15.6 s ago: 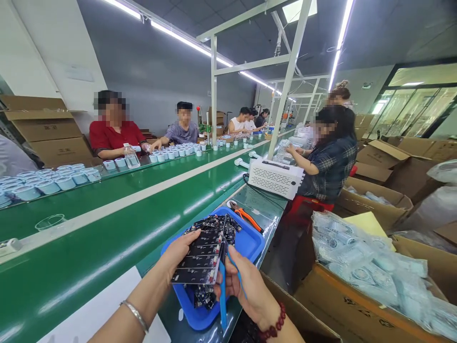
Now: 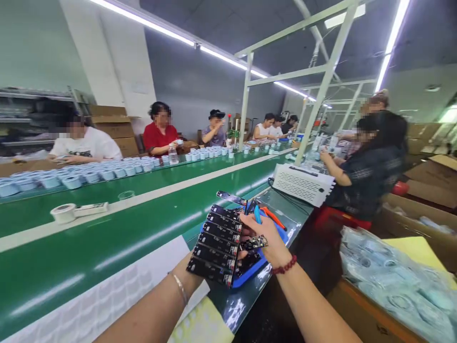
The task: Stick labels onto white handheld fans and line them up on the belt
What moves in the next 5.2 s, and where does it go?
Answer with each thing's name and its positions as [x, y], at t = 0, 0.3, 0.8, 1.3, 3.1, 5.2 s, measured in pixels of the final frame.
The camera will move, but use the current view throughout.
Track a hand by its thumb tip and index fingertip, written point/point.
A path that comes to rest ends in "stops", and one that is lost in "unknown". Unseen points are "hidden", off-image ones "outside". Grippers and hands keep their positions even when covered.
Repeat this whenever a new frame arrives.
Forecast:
blue-handled cutters: [254, 212] [264, 194] [256, 205] [262, 239] [263, 232] [189, 321]
black circuit board panel: hidden [234, 214] [228, 241] [233, 241] [244, 218] hidden
small black circuit board: [231, 198] [246, 183] [235, 196] hidden hidden hidden
right hand: [237, 212]/[243, 224] [251, 194]/[250, 195] [242, 206]/[243, 221] [257, 217]/[257, 244] [263, 209]/[265, 232] outside/[191, 330]

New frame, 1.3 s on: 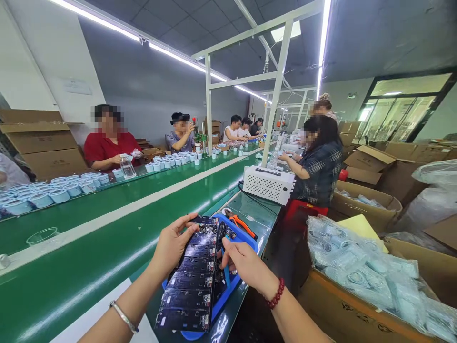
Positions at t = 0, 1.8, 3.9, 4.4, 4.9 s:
blue-handled cutters: [226, 267] [227, 256] outside [131, 328] [138, 313]
black circuit board panel: [191, 278] [207, 241] hidden hidden hidden
left hand: [202, 223]/[199, 216] [203, 226]/[203, 228] [75, 322]/[84, 338] unknown
right hand: [220, 238]/[223, 272] [227, 227]/[232, 252] outside outside [135, 322]/[146, 306]

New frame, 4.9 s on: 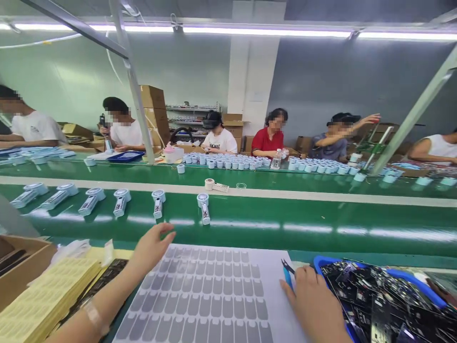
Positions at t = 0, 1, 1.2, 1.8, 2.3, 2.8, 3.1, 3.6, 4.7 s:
blue-handled cutters: [288, 275] [299, 284] stops
white handheld fan: [204, 207] [182, 279] [173, 290] [146, 323] [144, 326] [145, 339] outside outside [164, 320]
gray oval label: hidden hidden [236, 298] outside outside outside hidden hidden hidden
left hand: [172, 235]/[172, 232] [179, 271]/[194, 286] unknown
right hand: [286, 279]/[291, 276] [260, 267]/[256, 257] [233, 289]/[238, 272] outside/[159, 322] outside/[154, 328] outside/[177, 291] outside outside outside

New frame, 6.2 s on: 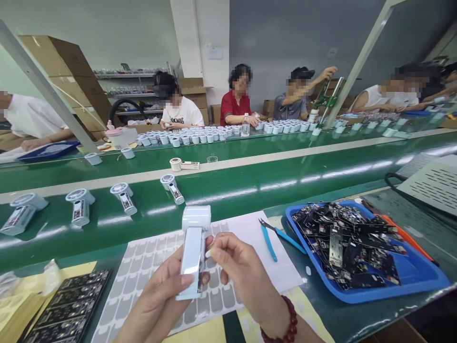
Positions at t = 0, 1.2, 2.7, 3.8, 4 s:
white handheld fan: [193, 250] [215, 193] stops
white handheld fan: [172, 188] [183, 186] [156, 313] outside outside
left hand: [197, 267]/[203, 239] [190, 182]/[186, 184] [134, 312]/[121, 334] outside outside/[132, 341]
right hand: [210, 248]/[213, 258] [248, 251]/[235, 233] outside outside outside

